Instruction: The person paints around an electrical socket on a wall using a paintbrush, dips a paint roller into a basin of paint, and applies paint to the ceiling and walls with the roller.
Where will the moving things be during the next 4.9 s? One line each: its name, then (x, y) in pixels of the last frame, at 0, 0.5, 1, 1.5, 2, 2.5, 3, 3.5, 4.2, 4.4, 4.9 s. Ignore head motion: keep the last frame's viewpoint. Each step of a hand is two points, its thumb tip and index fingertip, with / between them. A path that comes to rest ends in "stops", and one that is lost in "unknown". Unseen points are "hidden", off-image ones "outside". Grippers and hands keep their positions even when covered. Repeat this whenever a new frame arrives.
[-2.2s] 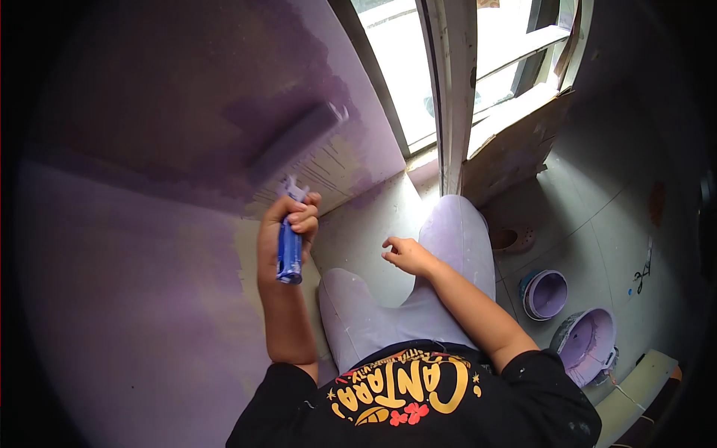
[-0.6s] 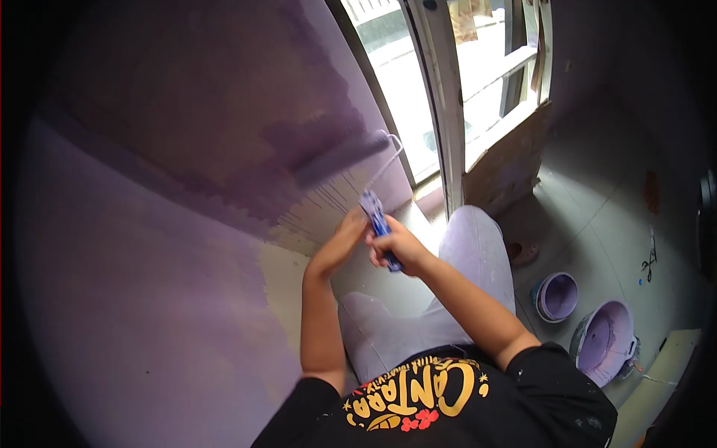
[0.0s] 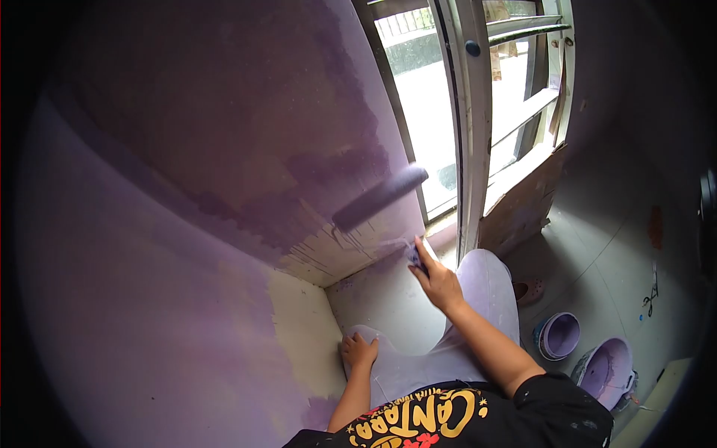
paint roller with blue handle: (381, 197) (283, 50) (353, 150) (397, 233) (367, 131) (396, 225) (400, 251) (382, 216) (356, 257) (320, 256) (341, 248)
right hand: (411, 268)/(419, 237) (347, 138)/(343, 86) (383, 229)/(390, 192) (418, 282)/(414, 253) (408, 224)/(407, 177) (423, 276)/(417, 248) (417, 271)/(410, 257) (424, 257)/(410, 229) (396, 291)/(413, 293) (366, 286)/(377, 285) (385, 284)/(393, 284)

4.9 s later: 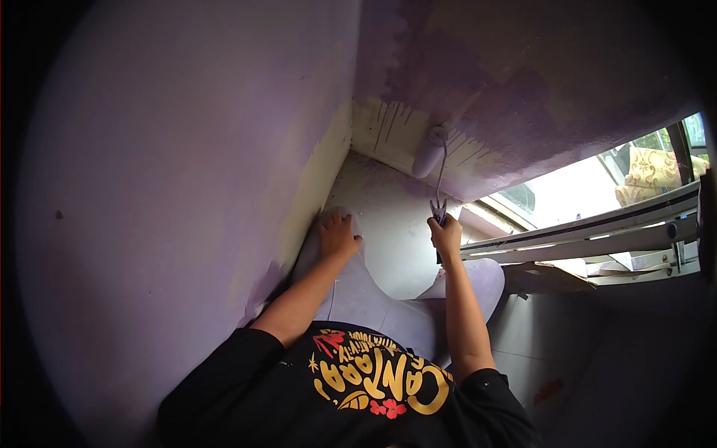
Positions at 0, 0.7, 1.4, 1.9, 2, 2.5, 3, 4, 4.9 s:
paint roller with blue handle: (430, 151) (435, 160) (447, 228) (403, 209) (405, 207) (400, 214) (369, 186) (394, 215) (388, 212)
wide purple paint basin: (459, 429) (459, 429) (459, 429) (459, 429) (459, 429) (459, 429) (451, 432) (410, 404) (410, 404)
small paint bucket with blue label: (453, 371) (453, 371) (453, 371) (453, 371) (453, 371) (453, 371) (453, 371) (449, 361) (433, 416)
left hand: (358, 238)/(347, 216) (358, 238)/(347, 217) (443, 247)/(442, 256) (390, 201)/(396, 216) (388, 200)/(394, 214) (393, 205)/(393, 216) (381, 186)/(383, 194) (382, 201)/(387, 206) (361, 204)/(374, 207)
right hand: (430, 219)/(434, 224) (433, 224)/(439, 229) (446, 249)/(427, 261) (490, 358)/(490, 358) (457, 365)/(451, 365) (423, 395)/(424, 403) (423, 401)/(426, 412) (437, 362)/(431, 357) (431, 431)/(429, 433)

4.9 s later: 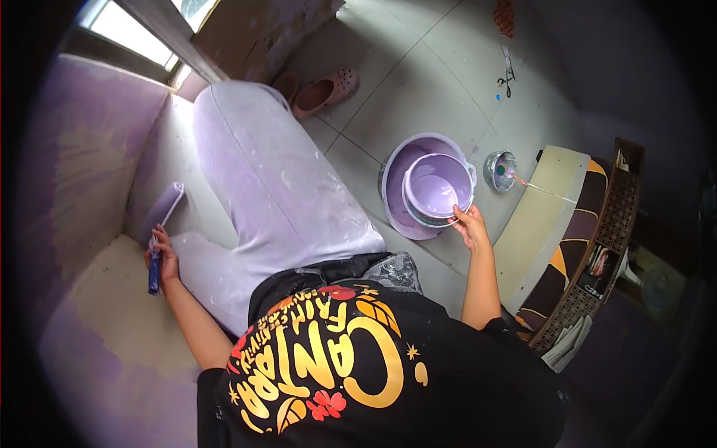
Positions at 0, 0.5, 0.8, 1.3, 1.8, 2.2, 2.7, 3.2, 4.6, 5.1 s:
small paint bucket with blue label: (438, 188) (477, 216) (485, 214) (495, 216) (499, 222) (501, 226) (505, 226) (502, 225) (467, 231) (451, 232)
right hand: (454, 206)/(459, 205) (473, 224)/(488, 226) (475, 225)/(493, 228) (483, 222)/(501, 227) (487, 220)/(505, 229) (487, 224)/(506, 231) (489, 226)/(512, 232) (488, 228)/(508, 233) (473, 227)/(479, 235) (463, 250)/(463, 250)

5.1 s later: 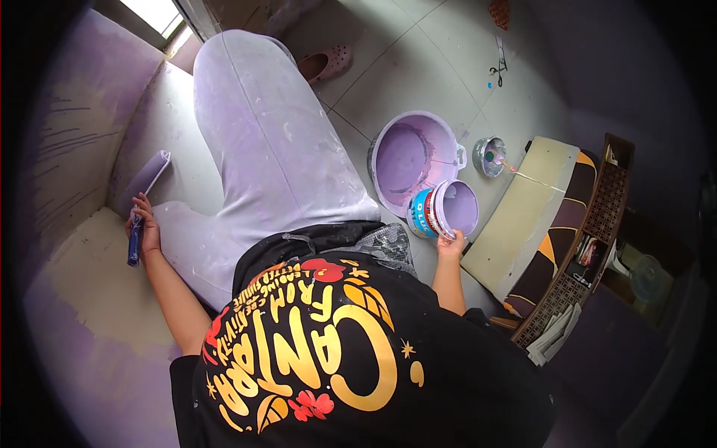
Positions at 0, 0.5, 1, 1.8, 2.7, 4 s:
paint roller with blue handle: (145, 179) (147, 176) (151, 179) (118, 164) (116, 157) (361, 12)
wide purple paint basin: (416, 161) (416, 161) (416, 161) (416, 161) (416, 161) (433, 153)
small paint bucket with blue label: (444, 209) (435, 127) (394, 68) (371, 74) stops
left hand: (131, 221)/(141, 194) (128, 214)/(150, 203) (132, 233)/(148, 217) (129, 185)/(133, 177) (119, 165)/(120, 167) (333, 87)/(339, 77)
right hand: (455, 228)/(456, 229) (451, 153)/(452, 155) (395, 84)/(400, 90) (383, 216)/(389, 210) (414, 260)/(415, 256) (434, 201)/(418, 205)

